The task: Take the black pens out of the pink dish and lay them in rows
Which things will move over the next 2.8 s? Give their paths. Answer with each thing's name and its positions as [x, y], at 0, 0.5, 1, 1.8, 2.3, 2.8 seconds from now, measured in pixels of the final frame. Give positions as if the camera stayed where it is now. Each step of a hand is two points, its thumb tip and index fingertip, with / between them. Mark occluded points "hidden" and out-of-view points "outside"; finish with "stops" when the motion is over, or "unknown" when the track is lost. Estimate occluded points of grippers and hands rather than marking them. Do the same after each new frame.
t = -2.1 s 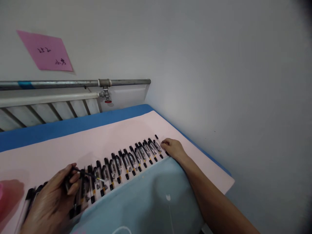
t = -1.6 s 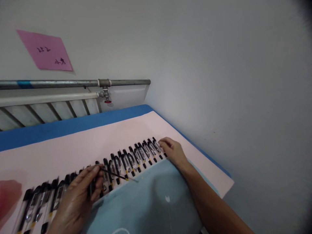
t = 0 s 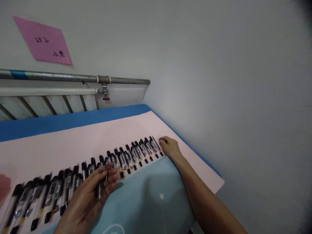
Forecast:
clear and black pen cap: [99, 189] [108, 193] [108, 194] [105, 194] [107, 195] [106, 188]
left hand: [106, 174]/[109, 165] [115, 174]/[117, 164] [115, 176]/[118, 166] [113, 175]/[116, 167] [113, 174]/[117, 167] [106, 170]/[117, 166]
right hand: [161, 140]/[158, 140] [121, 184]/[117, 185] [147, 157]/[143, 155] [161, 143]/[156, 143] [162, 141]/[158, 140] [108, 201]/[105, 197]

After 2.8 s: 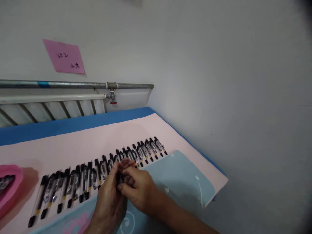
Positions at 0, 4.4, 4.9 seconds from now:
left hand: [119, 164]/[127, 161] outside outside

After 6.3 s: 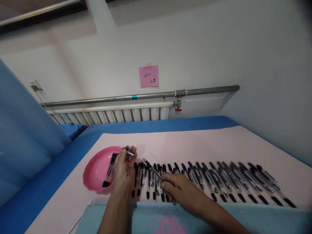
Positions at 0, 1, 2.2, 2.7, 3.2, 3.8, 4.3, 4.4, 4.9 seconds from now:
black pen with clear barrel: [156, 173] [157, 171] [160, 170] [163, 175] [152, 148] [148, 154] [151, 153] stops
clear and black pen cap: [129, 151] [136, 159] [130, 160] [128, 161] [119, 162] [122, 161] [128, 161] [125, 161] [134, 163]
thin ink refill: hidden hidden [145, 154] [144, 160] [136, 159] [137, 160] [139, 160] [145, 150] [155, 154]
left hand: [129, 149]/[130, 148] [143, 152]/[145, 152] [136, 150]/[136, 151] [134, 152]/[134, 152] [125, 151]/[124, 152] [129, 151]/[127, 153] [134, 151]/[131, 153] [132, 151]/[130, 153] [138, 155]/[138, 155]
right hand: [162, 182]/[168, 191] [161, 177]/[161, 178] [162, 175]/[164, 179] [166, 174]/[165, 179] [153, 148]/[152, 147] [149, 149]/[148, 153] [146, 161]/[144, 162] [151, 154]/[149, 153] [157, 150]/[156, 151]

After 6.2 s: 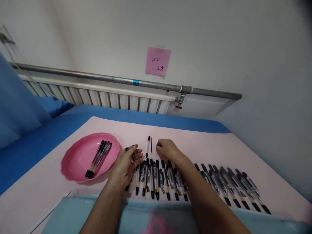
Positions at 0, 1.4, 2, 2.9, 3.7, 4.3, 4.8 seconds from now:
clear and black pen cap: [131, 155] [132, 155] [149, 142] [154, 144] [152, 144] hidden hidden
black pen with clear barrel: hidden hidden hidden [100, 146] [111, 142] [131, 147] [132, 154]
clear and black pen cap: hidden hidden hidden hidden [113, 134] [124, 132] [93, 140]
left hand: [136, 146]/[137, 145] [136, 144]/[138, 144] [117, 139]/[117, 135] [103, 154]/[100, 153] [111, 142]/[109, 145] [129, 140]/[126, 138] [101, 137]/[98, 137]
right hand: [159, 147]/[156, 149] [152, 146]/[149, 148] [152, 143]/[149, 144] [157, 144]/[155, 143] [155, 145]/[152, 144] [134, 150]/[132, 154] [135, 158]/[135, 160]

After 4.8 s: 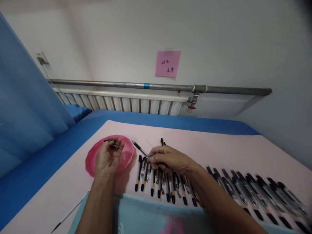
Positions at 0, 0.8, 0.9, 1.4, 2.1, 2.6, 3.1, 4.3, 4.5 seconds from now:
black pen with clear barrel: [147, 156] [145, 157] [146, 156] [145, 159] [147, 158] [148, 156] [157, 152] [167, 150] [167, 150]
clear and black pen cap: [111, 142] [124, 146] [125, 147] [124, 147] [125, 148] [116, 148] [105, 149] [118, 151] [126, 151]
thin ink refill: hidden hidden hidden hidden hidden [135, 140] [121, 143] [137, 147] [145, 150]
left hand: [117, 139]/[116, 139] [134, 139]/[136, 138] [134, 139]/[137, 138] [133, 139]/[136, 138] [133, 139]/[136, 137] [125, 138]/[125, 138] [113, 137]/[112, 138] [124, 141]/[124, 141] [133, 142]/[133, 141]
right hand: [150, 160]/[150, 162] [147, 157]/[147, 162] [147, 159]/[149, 160] [146, 159]/[147, 164] [147, 161]/[149, 163] [150, 164]/[153, 161] [162, 156]/[162, 156] [167, 152]/[167, 148] [168, 145]/[168, 147]

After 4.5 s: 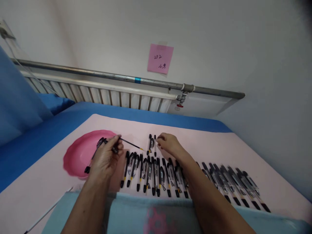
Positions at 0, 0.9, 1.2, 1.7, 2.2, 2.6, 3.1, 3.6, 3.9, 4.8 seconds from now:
clear and black pen cap: [112, 147] [125, 150] [125, 150] [131, 152] [130, 152] [131, 153] [131, 153] [135, 152] [134, 150] [162, 141]
thin ink refill: [133, 145] [157, 143] stops
left hand: [120, 137]/[120, 137] [132, 142]/[135, 140] [132, 142]/[134, 141] [132, 140]/[135, 140] [139, 142]/[138, 142] [137, 142]/[139, 143] [138, 143]/[139, 144] [138, 140]/[143, 142] [133, 137]/[139, 137] [115, 134]/[115, 133]
right hand: [155, 141]/[155, 142] [158, 145]/[157, 144] [158, 143]/[157, 144] [138, 150]/[132, 150] [163, 147]/[161, 148] [162, 153]/[160, 153] [160, 151]/[158, 150] [160, 146]/[157, 147] [147, 147]/[143, 145] [165, 141]/[164, 142]

